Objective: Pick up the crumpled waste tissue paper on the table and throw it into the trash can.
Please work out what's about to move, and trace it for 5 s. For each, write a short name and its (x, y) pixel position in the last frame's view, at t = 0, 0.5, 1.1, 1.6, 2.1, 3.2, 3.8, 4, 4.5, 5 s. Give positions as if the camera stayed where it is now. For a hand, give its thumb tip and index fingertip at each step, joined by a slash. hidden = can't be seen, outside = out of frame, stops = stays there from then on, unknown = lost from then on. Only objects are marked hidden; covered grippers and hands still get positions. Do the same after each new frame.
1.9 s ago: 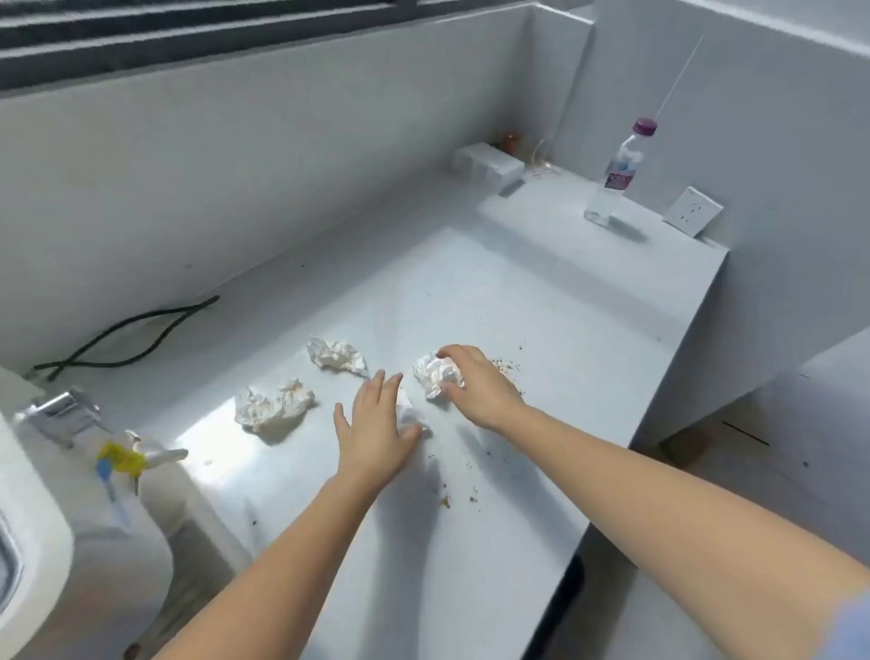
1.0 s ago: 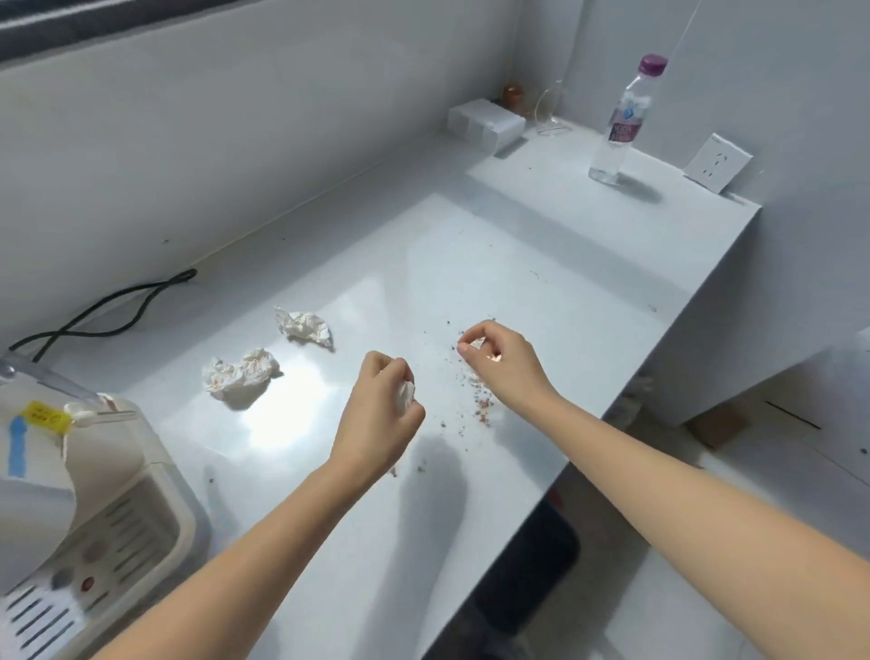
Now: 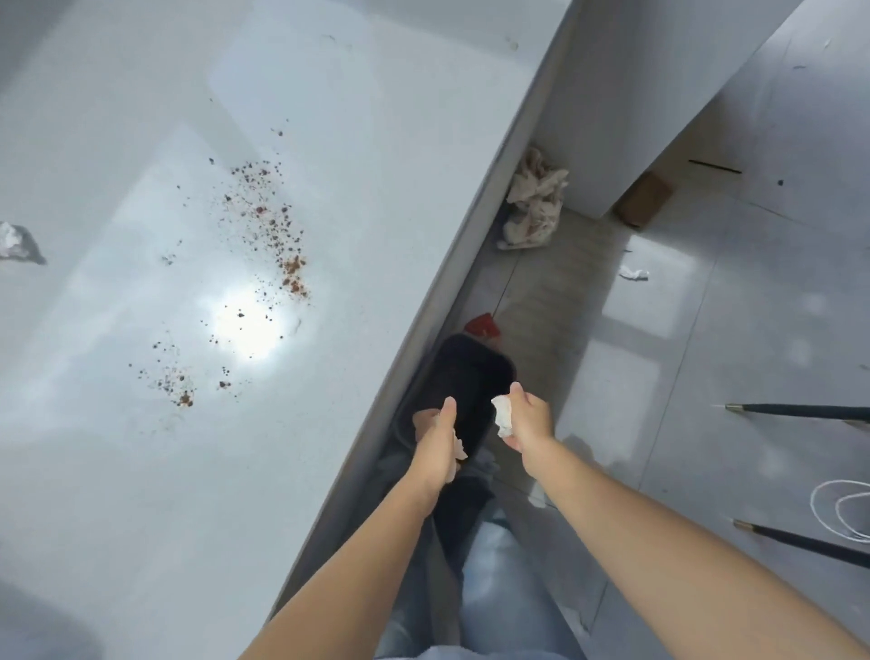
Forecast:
crumpled white tissue: (457, 450) (445, 383) hidden hidden hidden hidden hidden hidden hidden hidden
crumpled white tissue: outside outside outside outside outside (58, 282) (392, 343) (492, 362) (456, 430) hidden
crumpled white tissue: (16, 242) (16, 242) (16, 242) (16, 242) (16, 242) (117, 238) (502, 241) (543, 312) (501, 413) hidden
left hand: (450, 402)/(452, 439) (470, 383)/(445, 378) (499, 246)/(435, 174) outside outside outside (377, 263)/(380, 257) (473, 343)/(475, 325) (441, 392)/(430, 413) (435, 386)/(418, 387)
right hand: (514, 388)/(495, 405) (520, 386)/(520, 388) (501, 215)/(510, 172) outside outside (49, 209)/(89, 220) (463, 219)/(497, 260) (518, 293)/(551, 332) (524, 391)/(506, 406) (492, 386)/(492, 384)

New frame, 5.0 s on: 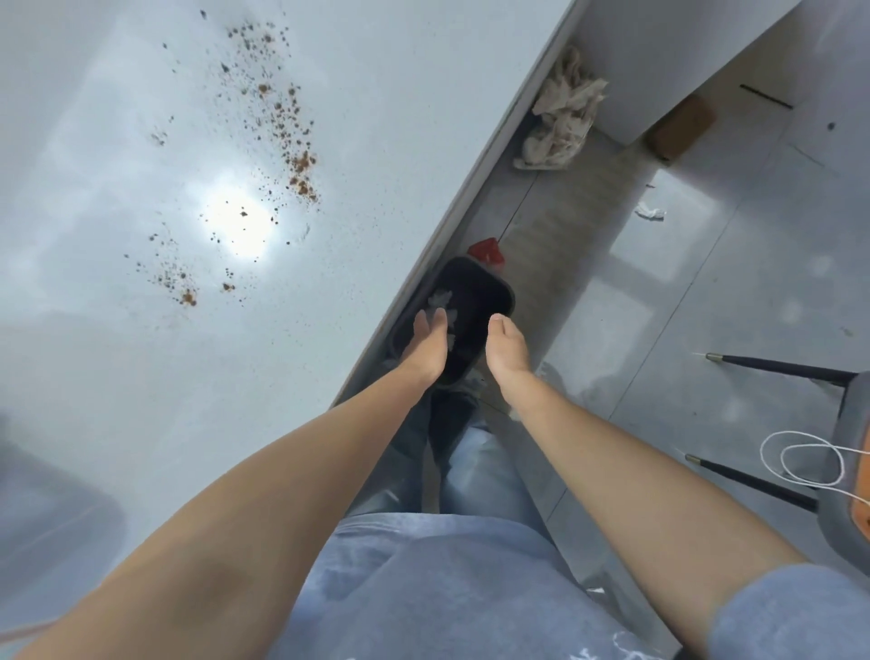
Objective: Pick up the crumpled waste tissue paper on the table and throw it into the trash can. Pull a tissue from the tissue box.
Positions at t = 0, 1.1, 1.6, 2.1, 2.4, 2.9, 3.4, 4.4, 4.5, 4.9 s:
left hand: (439, 310)/(420, 309) (157, 303)/outside unknown
right hand: (495, 316)/(494, 314) (145, 144)/outside unknown

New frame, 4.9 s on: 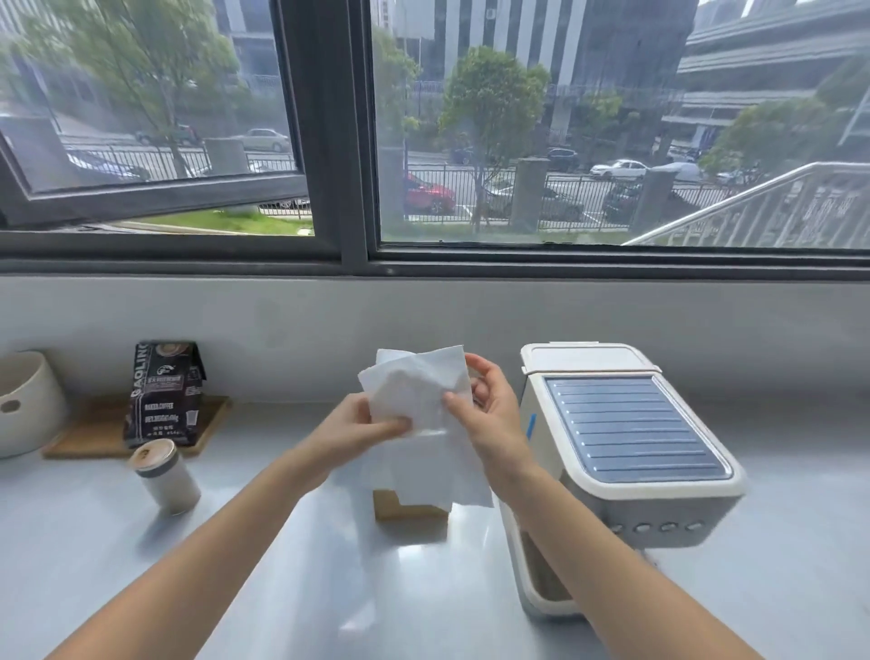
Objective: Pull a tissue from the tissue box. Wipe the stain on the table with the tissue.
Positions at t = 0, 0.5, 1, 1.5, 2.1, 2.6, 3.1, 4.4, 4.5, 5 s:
flat white tissue sheet: (424, 425) outside outside outside outside (843, 658) outside outside outside outside
left hand: (413, 422)/(421, 409) (641, 608)/(626, 568) outside outside outside (774, 645)/(722, 601) outside outside outside outside
right hand: (441, 393)/(455, 361) (667, 610)/(621, 579) outside outside outside outside stops

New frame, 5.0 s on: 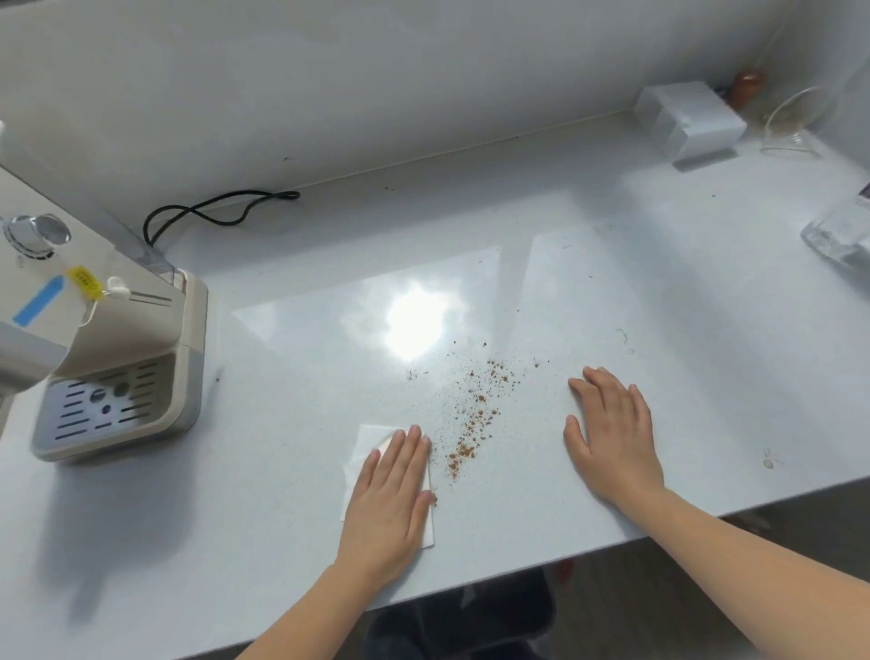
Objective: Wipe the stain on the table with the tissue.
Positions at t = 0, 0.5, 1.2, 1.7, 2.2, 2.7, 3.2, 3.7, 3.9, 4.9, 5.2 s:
flat white tissue sheet: (389, 480) (391, 508) (314, 508) (242, 426) (403, 367) (340, 358) (417, 333) (382, 387) (372, 369) (500, 303) (526, 356)
left hand: (422, 484)/(419, 434) (423, 510)/(412, 459) (341, 502)/(319, 453) (265, 410)/(230, 387) (424, 378)/(431, 333) (350, 359)/(363, 323) (425, 350)/(446, 319) (394, 402)/(409, 363) (377, 381)/(396, 343) (508, 310)/(537, 286) (518, 376)/(559, 361)
right hand: (574, 418)/(576, 385) (574, 419)/(577, 385) (574, 418)/(576, 387) (572, 417)/(576, 388) (573, 417)/(576, 387) (572, 418)/(576, 387) (574, 417)/(575, 384) (573, 416)/(576, 384) (577, 413)/(584, 382) (625, 396)/(643, 368) (626, 396)/(641, 371)

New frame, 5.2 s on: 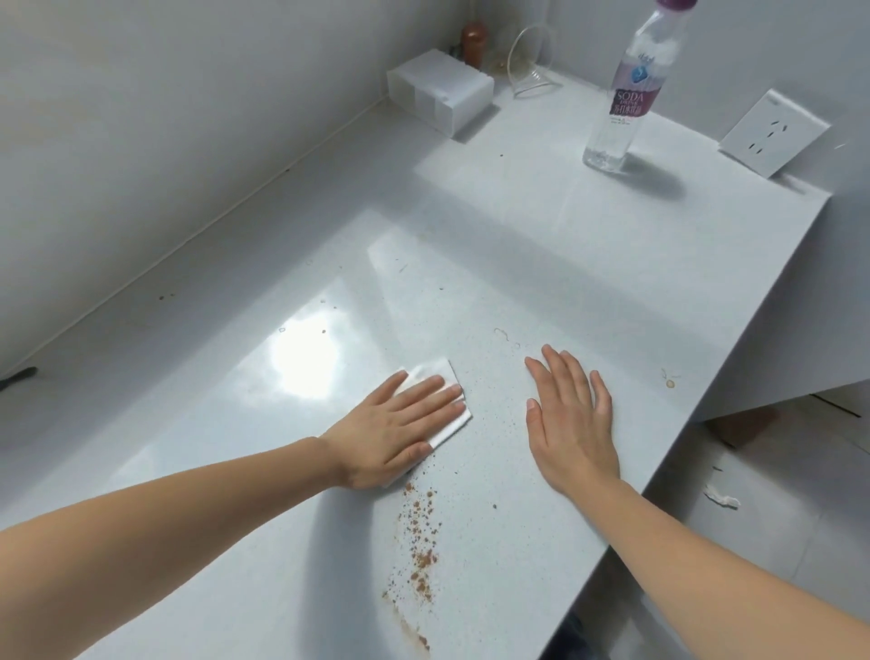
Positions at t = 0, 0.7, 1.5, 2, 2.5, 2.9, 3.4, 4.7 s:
flat white tissue sheet: (427, 406) (444, 528) (342, 483) (272, 392) (294, 338) (461, 459) (444, 457) (452, 460)
left hand: (431, 439)/(461, 399) (439, 561)/(483, 523) (359, 484)/(356, 429) (286, 392)/(271, 351) (309, 332)/(299, 298) (455, 485)/(503, 457) (241, 648)/(202, 608) outside/(222, 626)
right hand: (538, 398)/(535, 359) (538, 399)/(535, 362) (536, 400)/(535, 361) (537, 400)/(535, 362) (536, 399)/(535, 362) (536, 399)/(533, 364) (535, 399)/(530, 364) (461, 465)/(414, 444)

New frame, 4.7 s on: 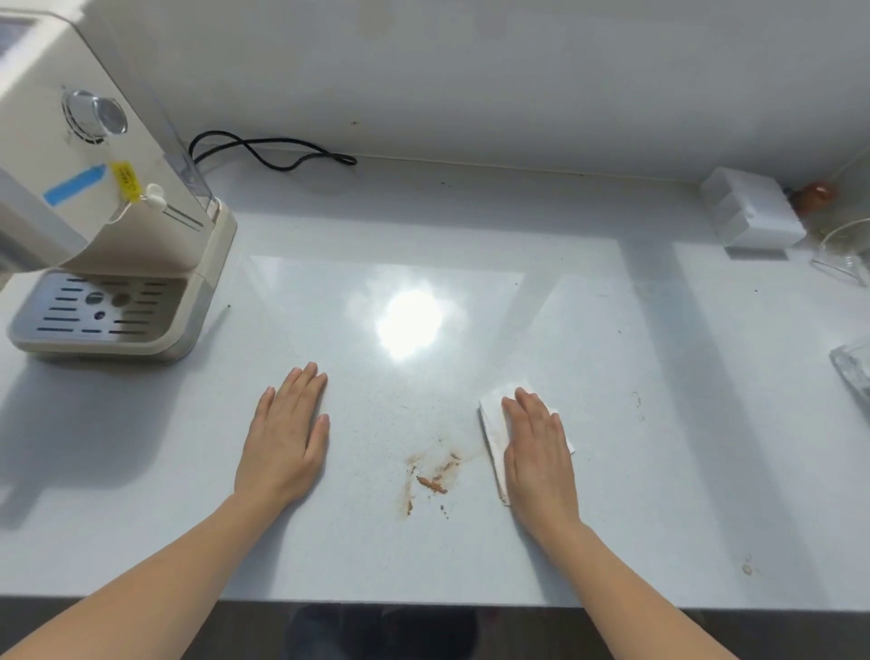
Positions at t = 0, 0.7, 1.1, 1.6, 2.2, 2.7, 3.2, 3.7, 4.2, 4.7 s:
flat white tissue sheet: (519, 438) (433, 467) (529, 397) (403, 485) (451, 347) (356, 402) (270, 316) (318, 512) (350, 503) (406, 513)
left hand: (320, 414)/(321, 374) (319, 414)/(317, 370) (318, 414)/(317, 370) (320, 414)/(317, 371) (315, 412)/(316, 371) (281, 435)/(268, 384) (228, 444)/(217, 399) (263, 486)/(246, 437) (368, 505)/(371, 452) (443, 530)/(388, 476)
right hand: (526, 444)/(509, 399) (432, 482)/(405, 438) (511, 407)/(501, 364) (394, 515)/(359, 478) (433, 348)/(436, 312) (347, 417)/(326, 378) (260, 335)/(246, 303) (343, 518)/(278, 535) (564, 399)/(555, 365) (580, 412)/(573, 377)

